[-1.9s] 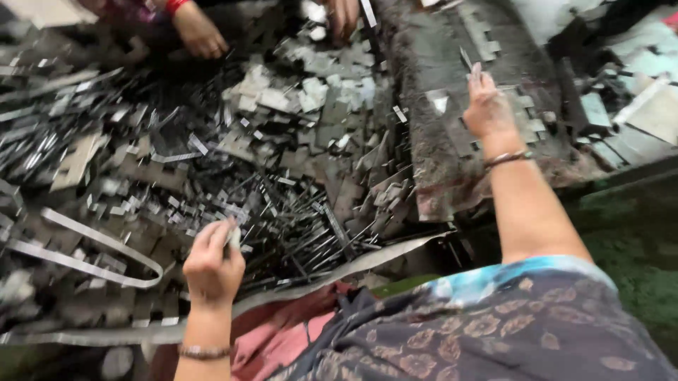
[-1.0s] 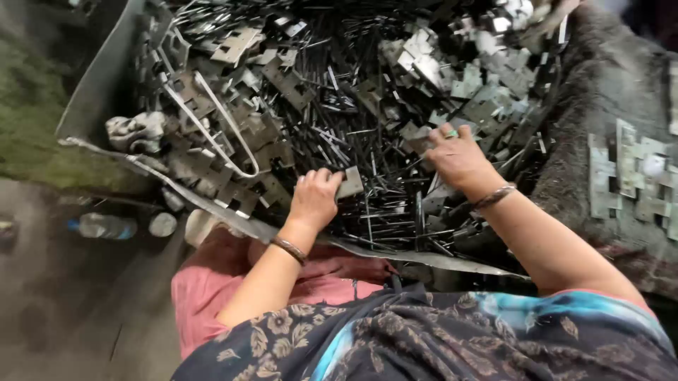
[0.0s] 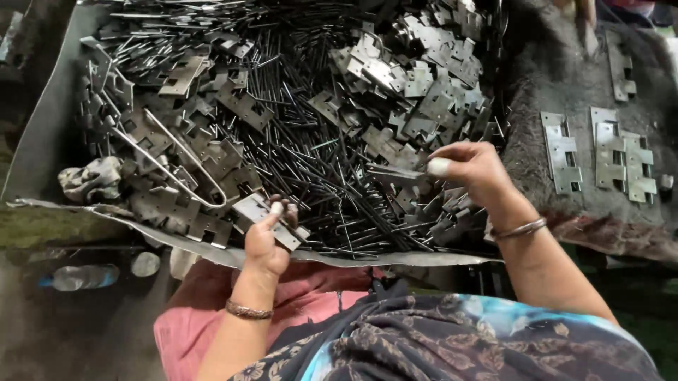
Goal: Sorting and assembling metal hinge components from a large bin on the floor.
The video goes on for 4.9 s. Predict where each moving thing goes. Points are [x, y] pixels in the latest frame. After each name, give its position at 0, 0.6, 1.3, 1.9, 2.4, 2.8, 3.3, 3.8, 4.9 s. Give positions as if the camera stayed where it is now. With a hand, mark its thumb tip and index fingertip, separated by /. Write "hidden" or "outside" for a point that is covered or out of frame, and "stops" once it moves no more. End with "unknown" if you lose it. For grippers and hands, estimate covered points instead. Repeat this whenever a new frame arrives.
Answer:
notched steel hinge leaf: [269, 220] [265, 219] [287, 243] [414, 181] [599, 132] [579, 144] [579, 144] [579, 144] hidden
notched steel hinge leaf: [396, 171] [389, 162] [299, 256] [417, 192] [599, 137] [587, 149] [587, 149] [587, 149] hidden
dull steel hinge plate: hidden hidden hidden hidden hidden hidden [181, 193] [266, 196] [330, 225]
left hand: [277, 205]/[276, 197] [289, 208]/[285, 190] [310, 215]/[323, 201] [262, 227]/[233, 224] [234, 228]/[219, 217] [196, 207]/[196, 202] [162, 197]/[178, 175] [275, 196]/[274, 168] [319, 208]/[337, 193]
right hand: [433, 165]/[428, 160] [401, 176]/[394, 166] [346, 238]/[318, 234] [417, 195]/[400, 174] [577, 155]/[589, 132] [399, 206]/[397, 181] [407, 154]/[407, 155] [414, 170]/[415, 144] [371, 209]/[356, 181]

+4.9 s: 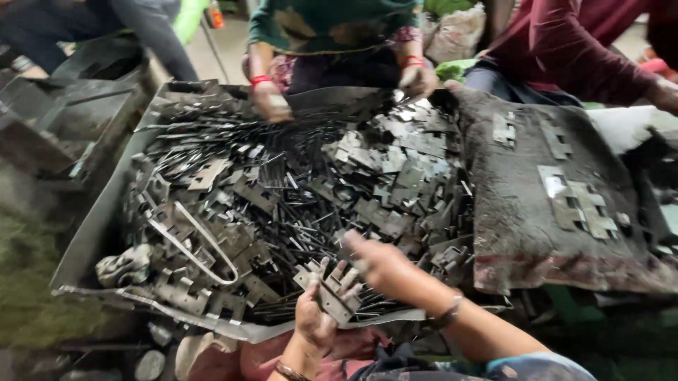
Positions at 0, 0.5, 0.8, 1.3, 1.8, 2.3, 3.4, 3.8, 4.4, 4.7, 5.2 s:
dirty grey rag: [124, 265] [124, 265] [124, 265] [124, 265] [124, 265] [124, 265] [206, 306] [222, 322] [315, 253] [279, 247] [333, 267]
dull steel hinge plate: [326, 291] [393, 235] [544, 158] hidden hidden hidden hidden hidden hidden hidden hidden
left hand: [315, 276]/[329, 261] [340, 275]/[347, 252] [256, 325]/[269, 308] [226, 342]/[238, 324] [187, 365]/[201, 344] [209, 375]/[215, 355] [181, 346]/[194, 319] [237, 372]/[191, 351] [336, 265]/[308, 248] [304, 246]/[271, 231] [340, 290]/[319, 270]
right hand: [357, 267]/[341, 245] [416, 240]/[404, 226] [541, 184]/[545, 164] [435, 212]/[433, 196] [297, 281]/[277, 266] [211, 290]/[189, 288] [224, 336]/[208, 341] [242, 252]/[228, 249] [215, 279]/[209, 273] [227, 272]/[224, 259] [219, 275]/[212, 271]

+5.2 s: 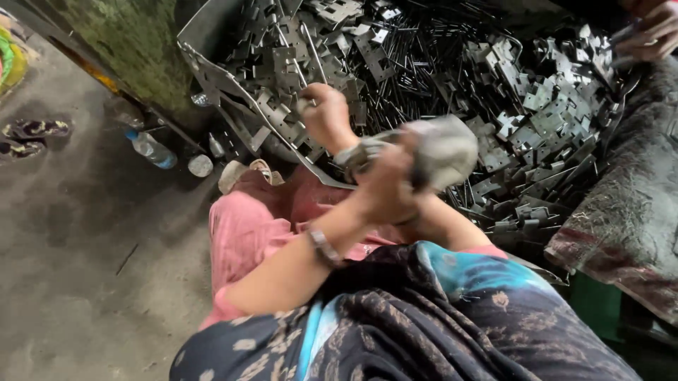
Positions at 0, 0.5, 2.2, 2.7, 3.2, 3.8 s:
dirty grey rag: [426, 153] [362, 85] [392, 111] [354, 60] [324, 105] [269, 172]
left hand: [427, 175]/[424, 142] [378, 93]/[365, 67] [379, 158]/[378, 164] [360, 111]/[356, 87] [177, 138]/[187, 87] [114, 236]/[151, 150]
right hand: [302, 106]/[298, 98] [286, 115]/[277, 105] [369, 161]/[357, 152] unknown

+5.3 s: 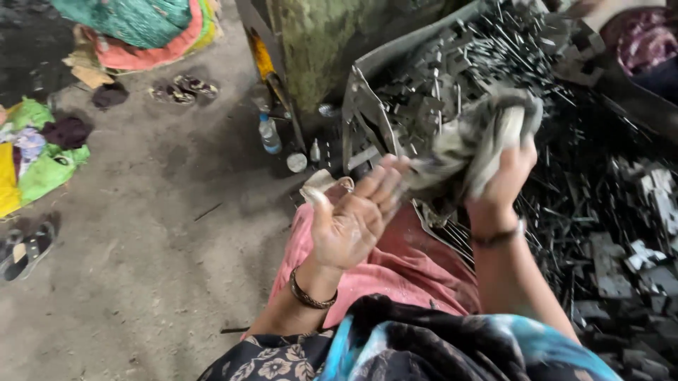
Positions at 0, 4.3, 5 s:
dirty grey rag: [482, 140] outside hidden
left hand: [326, 196]/[399, 168] [239, 213]/[231, 195] [409, 183]/[414, 168]
right hand: [489, 124]/[484, 112] [521, 181]/[470, 176] [526, 270]/[536, 260]

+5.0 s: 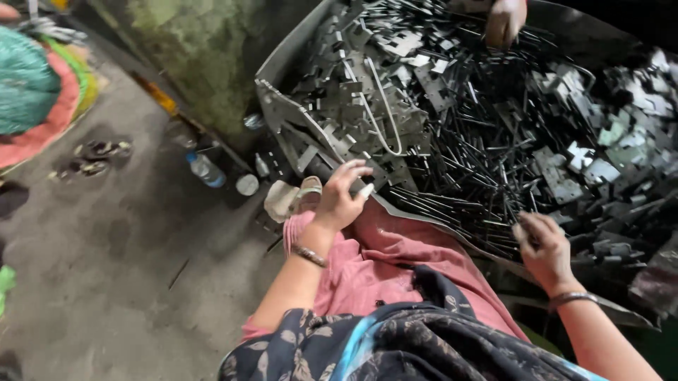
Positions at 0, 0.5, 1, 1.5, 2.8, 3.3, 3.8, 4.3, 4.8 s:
U-shaped metal tongs: [375, 106] [375, 106] [381, 106] [382, 67] [382, 92] [423, 126] [512, 114] [506, 120] [525, 184]
left hand: [370, 188]/[368, 173] [333, 175]/[332, 168] [322, 177]/[321, 172] [322, 172]/[321, 167] [322, 177]/[319, 171] [320, 180]/[318, 174] [446, 189]/[449, 155] [440, 180]/[448, 147] [452, 181]/[450, 143]
right hand: [512, 225]/[518, 212] [390, 149]/[406, 108] [381, 139]/[393, 110] [397, 98]/[403, 54] [382, 125]/[369, 85] [450, 151]/[447, 108] [517, 155]/[542, 119] [512, 152]/[542, 121] [550, 228]/[563, 188]

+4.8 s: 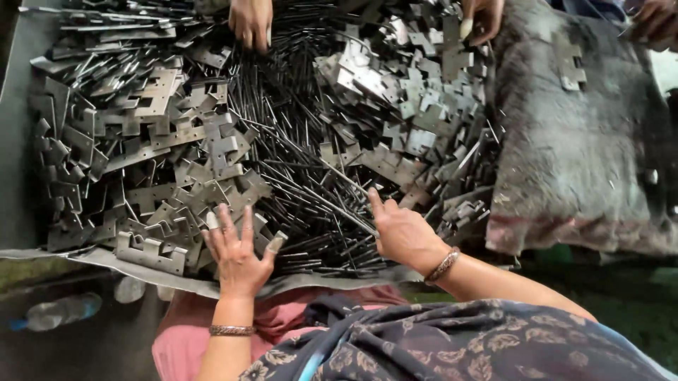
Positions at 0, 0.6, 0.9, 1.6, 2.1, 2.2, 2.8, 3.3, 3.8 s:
U-shaped metal tongs: [347, 196] [470, 121] [465, 109] [415, 201] [465, 136] [457, 147] [459, 146] [193, 166] [189, 189]
left hand: [279, 240]/[250, 207] [281, 240]/[255, 208] [280, 236]/[259, 210] [275, 233]/[253, 207] [274, 237]/[250, 211] [273, 237]/[249, 212] [275, 242]/[245, 218] [273, 238]/[250, 217] [206, 242]/[188, 232]
right hand: [385, 233]/[375, 189] [446, 148]/[477, 142] [444, 148]/[467, 142] [426, 247]/[450, 207] [450, 173]/[488, 148] [444, 186]/[482, 157] [449, 199]/[484, 167] [233, 211]/[224, 159] [412, 192]/[405, 160]

